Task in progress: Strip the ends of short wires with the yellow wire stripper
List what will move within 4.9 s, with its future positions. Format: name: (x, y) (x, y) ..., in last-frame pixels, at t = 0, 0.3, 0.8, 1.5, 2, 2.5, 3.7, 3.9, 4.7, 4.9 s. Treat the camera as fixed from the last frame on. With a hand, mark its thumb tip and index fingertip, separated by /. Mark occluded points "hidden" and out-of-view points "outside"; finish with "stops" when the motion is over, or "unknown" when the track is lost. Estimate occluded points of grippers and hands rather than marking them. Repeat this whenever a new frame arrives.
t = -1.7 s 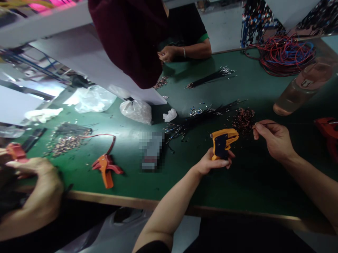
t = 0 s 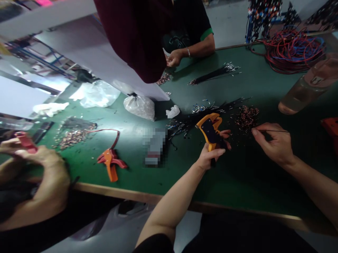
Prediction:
yellow wire stripper: (210, 131) (210, 130) (213, 129) (220, 134) (220, 135) (221, 135) (219, 134) (224, 138) (225, 141) (226, 142)
short black wire: (276, 131) (275, 133) (281, 136) (285, 164) (283, 166) (281, 166) (280, 128) (276, 125) (270, 124) (269, 124)
left hand: (224, 152)/(227, 137) (223, 148)/(225, 133) (227, 150)/(228, 134) (231, 156)/(233, 143) (232, 155)/(232, 143) (232, 153)/(230, 146) (227, 156)/(233, 143) (230, 162)/(236, 147) (232, 163)/(235, 154) (232, 164)/(236, 155)
right hand: (252, 130)/(251, 135) (252, 130)/(251, 135) (254, 132)/(253, 138) (246, 144)/(245, 148) (246, 145)/(246, 149) (245, 146)/(245, 149) (258, 126)/(256, 135) (257, 122)/(257, 132) (253, 122)/(258, 131) (254, 122)/(257, 130)

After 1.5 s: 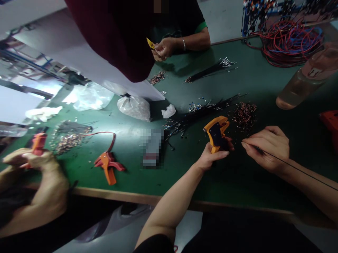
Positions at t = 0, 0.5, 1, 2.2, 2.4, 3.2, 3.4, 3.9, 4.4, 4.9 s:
yellow wire stripper: (217, 133) (217, 133) (218, 134) (216, 132) (221, 136) (222, 140) (223, 140) (224, 141) (214, 134) (212, 131)
short black wire: (283, 161) (280, 163) (279, 164) (278, 124) (274, 121) (267, 120) (266, 120) (266, 120) (265, 119) (268, 123)
left hand: (229, 155)/(230, 141) (229, 153)/(229, 141) (230, 151)/(228, 144) (224, 155)/(230, 141) (227, 160)/(234, 145) (229, 162)/(233, 152) (230, 163)/(233, 153) (232, 162)/(231, 156) (224, 155)/(224, 151) (225, 153)/(227, 139)
right hand: (243, 142)/(242, 146) (242, 143)/(243, 147) (241, 144)/(242, 147) (255, 122)/(253, 132) (254, 119)/(254, 129) (250, 119)/(255, 128) (251, 119)/(254, 127) (250, 119)/(254, 126) (251, 117)/(253, 127) (250, 123)/(252, 133)

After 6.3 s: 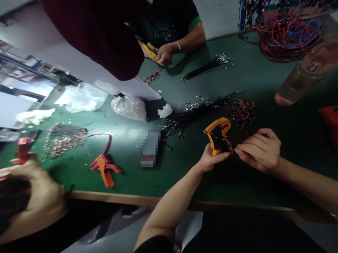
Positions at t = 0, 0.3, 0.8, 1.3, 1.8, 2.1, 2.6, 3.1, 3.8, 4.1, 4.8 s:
yellow wire stripper: (218, 134) (216, 134) (216, 134) (217, 133) (206, 127) (215, 132) (221, 136) (220, 138) (220, 140) (219, 135) (209, 130)
short black wire: (272, 168) (272, 169) (272, 169) (275, 169) (267, 136) (266, 116) (264, 117) (262, 118) stops
left hand: (231, 156)/(230, 146) (231, 153)/(228, 144) (231, 151)/(227, 150) (230, 150)/(224, 152) (220, 146)/(222, 136) (221, 157)/(229, 140) (224, 164)/(234, 146) (225, 164)/(233, 150) (230, 162)/(230, 156) (228, 155)/(224, 153) (222, 153)/(224, 138)
right hand: (236, 148)/(236, 151) (237, 149)/(235, 151) (236, 150)/(236, 152) (236, 150)/(236, 150) (245, 132)/(245, 139) (255, 114)/(253, 124) (253, 114)/(253, 125) (250, 116)/(251, 124) (250, 118)/(250, 125) (249, 117)/(250, 127) (247, 120)/(249, 130)

